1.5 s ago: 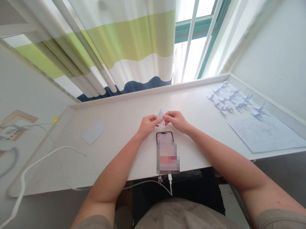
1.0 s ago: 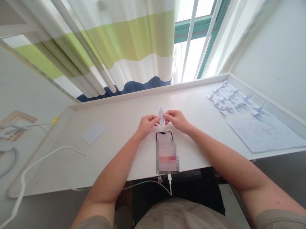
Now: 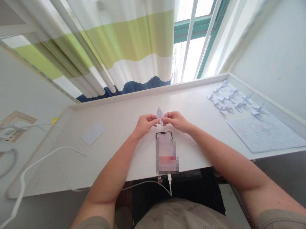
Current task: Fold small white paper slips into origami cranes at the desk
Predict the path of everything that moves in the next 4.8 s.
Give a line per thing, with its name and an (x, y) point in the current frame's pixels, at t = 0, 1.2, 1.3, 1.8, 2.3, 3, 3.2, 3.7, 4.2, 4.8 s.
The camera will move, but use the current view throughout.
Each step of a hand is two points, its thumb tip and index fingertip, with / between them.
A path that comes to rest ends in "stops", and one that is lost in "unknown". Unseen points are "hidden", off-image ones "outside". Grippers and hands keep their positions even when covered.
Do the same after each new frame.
left hand: (162, 119)/(160, 120) (162, 118)/(160, 118) (163, 118)/(162, 117) (158, 113)/(160, 113) (158, 114)/(156, 114) (161, 115)/(160, 115) stops
right hand: (160, 119)/(163, 123) (160, 116)/(164, 120) (160, 115)/(164, 118) (160, 116)/(158, 117) (161, 117)/(157, 119) (160, 119)/(160, 120) (160, 119)/(160, 120) (159, 119)/(162, 118) stops

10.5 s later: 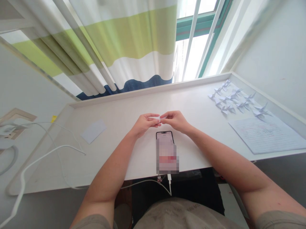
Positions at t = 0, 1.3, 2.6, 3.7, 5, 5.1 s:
left hand: (162, 121)/(160, 117) (160, 116)/(158, 119) (162, 118)/(159, 121) (160, 118)/(157, 121) (160, 115)/(160, 114) (160, 114)/(160, 114)
right hand: (159, 121)/(160, 120) (159, 117)/(164, 118) (160, 115)/(161, 117) (162, 110)/(164, 120) (161, 118)/(159, 120) (161, 117)/(160, 120)

